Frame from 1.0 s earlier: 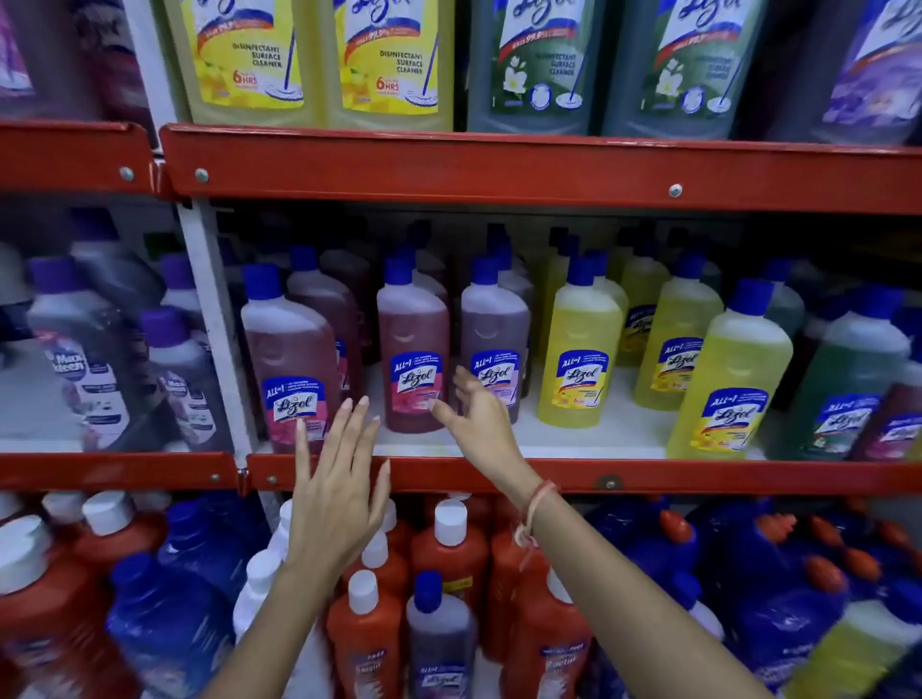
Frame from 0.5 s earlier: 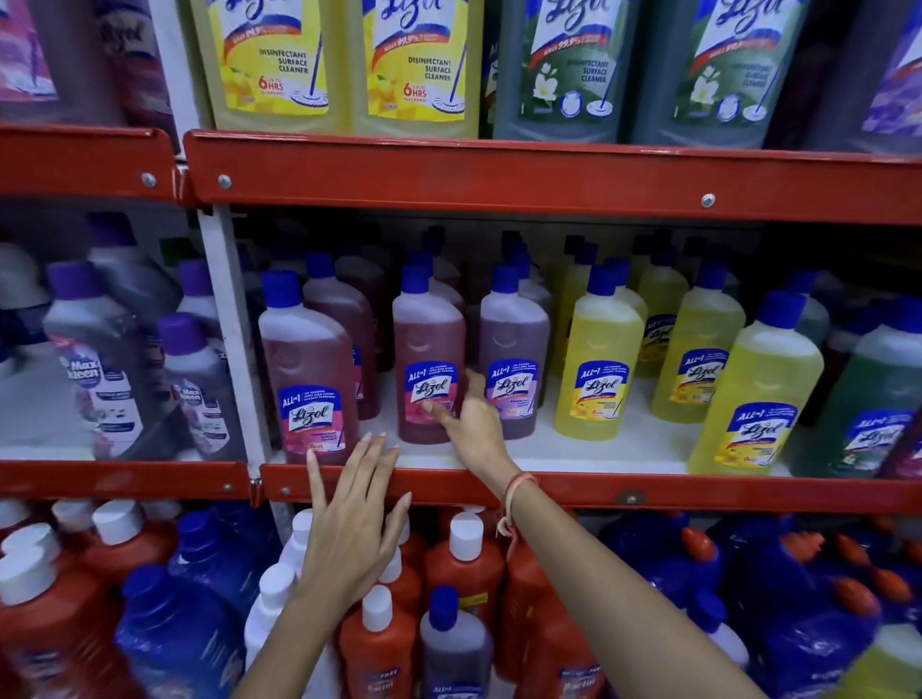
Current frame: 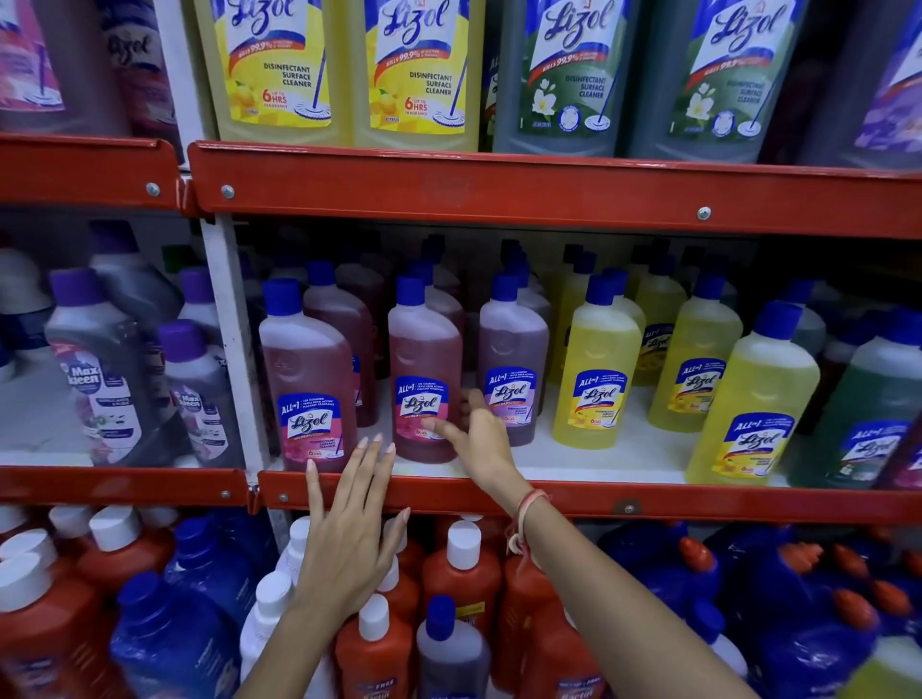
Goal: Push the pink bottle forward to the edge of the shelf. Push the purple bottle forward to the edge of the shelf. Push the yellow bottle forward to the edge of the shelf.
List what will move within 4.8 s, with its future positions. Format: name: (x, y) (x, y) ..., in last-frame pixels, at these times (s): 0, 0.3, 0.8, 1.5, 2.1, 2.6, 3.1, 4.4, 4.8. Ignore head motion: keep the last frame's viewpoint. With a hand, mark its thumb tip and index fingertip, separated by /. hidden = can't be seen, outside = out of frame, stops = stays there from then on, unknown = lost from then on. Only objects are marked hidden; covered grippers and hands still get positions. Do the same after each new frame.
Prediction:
purple Lizol bottle: (511, 365) (511, 365) (511, 365) (510, 367) (518, 391) stops
yellow Lizol bottle: (598, 368) (598, 368) (598, 368) (598, 368) (598, 368) (598, 368) (596, 370) (622, 397) (623, 397)
left hand: (404, 509)/(387, 449) (412, 511)/(382, 449) (410, 511)/(380, 451) (418, 513)/(381, 451) (420, 515)/(381, 450) (432, 509)/(392, 446) (422, 519)/(381, 454) (428, 516)/(381, 457) (422, 473)/(381, 423)
right hand: (421, 419)/(452, 400) (424, 440)/(452, 415) (460, 427)/(480, 408) (496, 405)/(517, 383) (507, 447)/(520, 411) (588, 410)/(607, 381) (591, 397)/(609, 372) (622, 410)/(675, 371) (558, 409)/(570, 376)

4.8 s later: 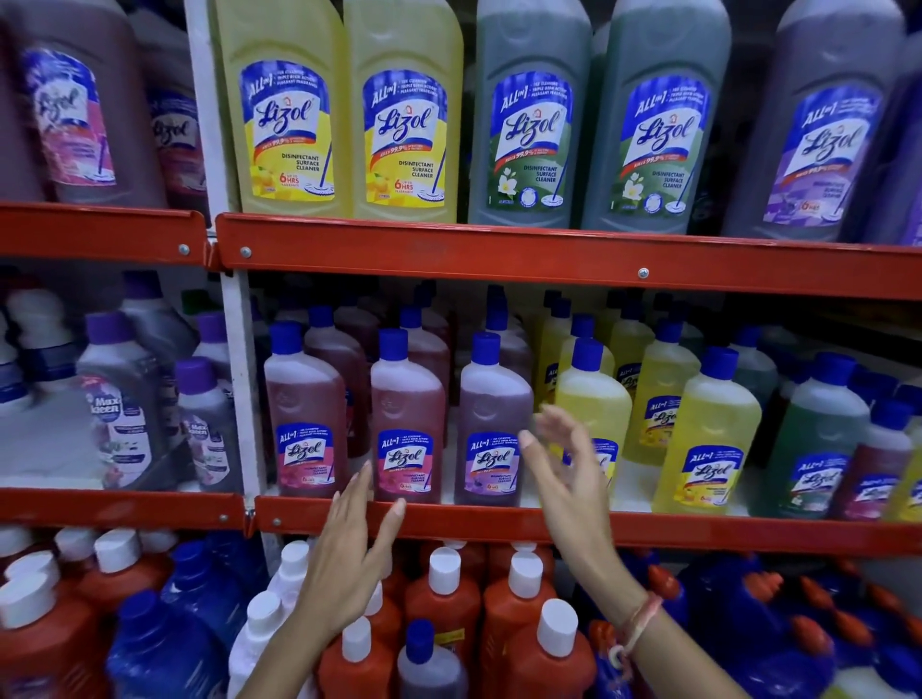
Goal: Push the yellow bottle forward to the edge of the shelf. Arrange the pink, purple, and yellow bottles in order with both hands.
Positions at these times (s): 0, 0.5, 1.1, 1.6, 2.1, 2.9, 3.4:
purple Lizol bottle: (493, 425) (493, 425) (493, 425) (493, 425) (493, 425) (513, 426) (517, 427)
left hand: (403, 496)/(369, 452) (345, 444)/(377, 437) (353, 444)/(387, 440) (357, 440)/(385, 442) (462, 465)/(460, 451) (467, 453)/(475, 461) (486, 463)/(512, 475)
right hand: (522, 438)/(535, 409) (451, 456)/(431, 461) (452, 456)/(433, 468) (452, 449)/(432, 465) (531, 452)/(515, 451) (561, 450)/(525, 452) (622, 471)/(590, 469)

